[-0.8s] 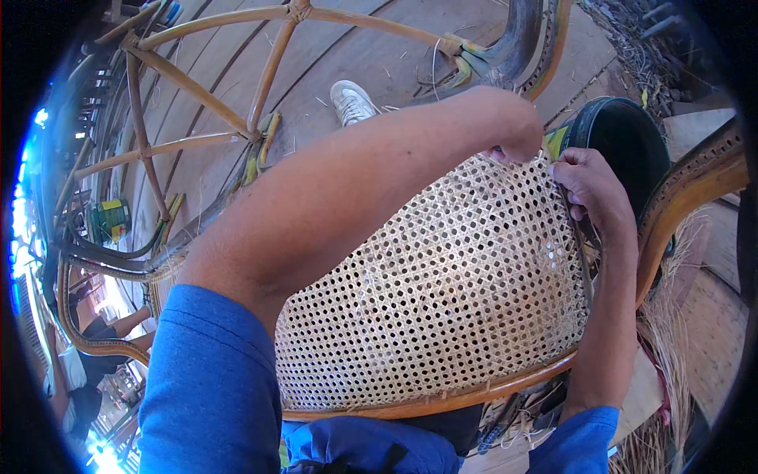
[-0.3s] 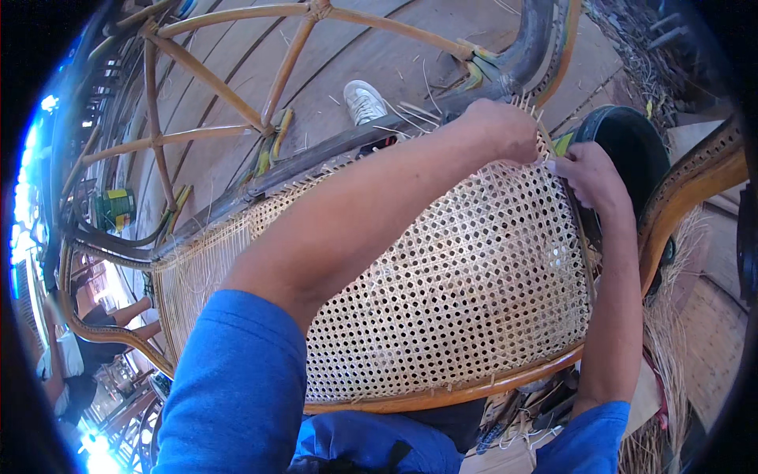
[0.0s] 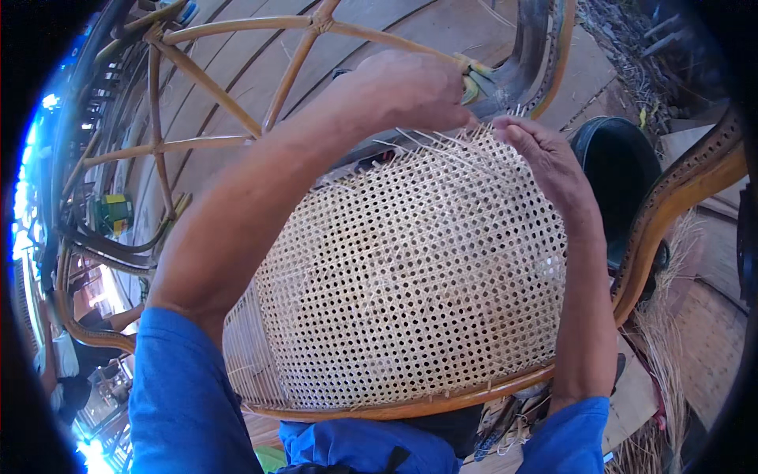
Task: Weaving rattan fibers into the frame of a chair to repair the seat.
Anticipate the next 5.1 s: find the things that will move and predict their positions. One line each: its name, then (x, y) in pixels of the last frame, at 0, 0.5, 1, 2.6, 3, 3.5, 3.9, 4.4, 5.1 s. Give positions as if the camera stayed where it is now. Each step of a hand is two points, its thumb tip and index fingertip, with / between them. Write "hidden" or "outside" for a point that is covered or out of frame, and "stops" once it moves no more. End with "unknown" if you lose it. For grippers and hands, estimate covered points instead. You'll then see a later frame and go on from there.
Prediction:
small knife with dark handle: (342, 76) (441, 118) (498, 98) (380, 64) (464, 97) (450, 107) (475, 105) (503, 103) (466, 103)
thin rattan strand: (483, 126) (531, 149) (549, 169) (513, 129) (539, 163) (527, 167) (540, 168) (532, 169) (521, 170)
left hand: (465, 116)/(432, 106) (498, 151)/(493, 148) (526, 152)/(529, 151) (474, 107)/(476, 103) (504, 147)/(509, 147) (499, 154)/(504, 151) (511, 156)/(519, 152) (526, 168)/(528, 164) (505, 152)/(505, 144)
right hand: (519, 129)/(508, 131) (539, 163)/(546, 171) (547, 183)/(550, 186) (522, 135)/(521, 132) (537, 179)/(544, 180) (531, 171)/(542, 175) (534, 179)/(541, 186) (534, 168)/(536, 181) (530, 174)/(538, 168)

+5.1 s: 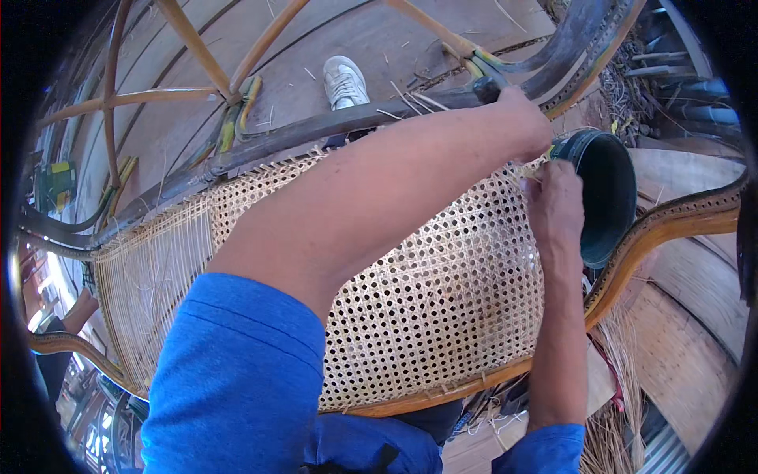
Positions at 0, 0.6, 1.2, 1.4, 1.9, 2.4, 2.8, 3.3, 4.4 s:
small knife with dark handle: (487, 91) (395, 52) (520, 132) (510, 128) (471, 128) (501, 109) (448, 130) (528, 143) (467, 141)
thin rattan strand: (529, 169) (497, 151) (546, 178) (549, 182) (543, 180) (551, 179) (551, 167) (550, 176) (487, 166)
left hand: (518, 149)/(516, 140) (460, 90)/(458, 84) (513, 150)/(493, 133) (514, 153)/(491, 142) (496, 140)/(485, 144) (507, 123)/(486, 121) (519, 146)/(510, 141) (511, 153)/(501, 143) (499, 148)/(484, 149)
right hand: (538, 175)/(546, 171) (533, 163)/(536, 160) (568, 190)/(562, 197) (568, 192)/(562, 203) (558, 187)/(559, 188) (562, 187)/(558, 181) (558, 178)/(556, 172) (556, 184)/(557, 177) (560, 175)/(551, 175)

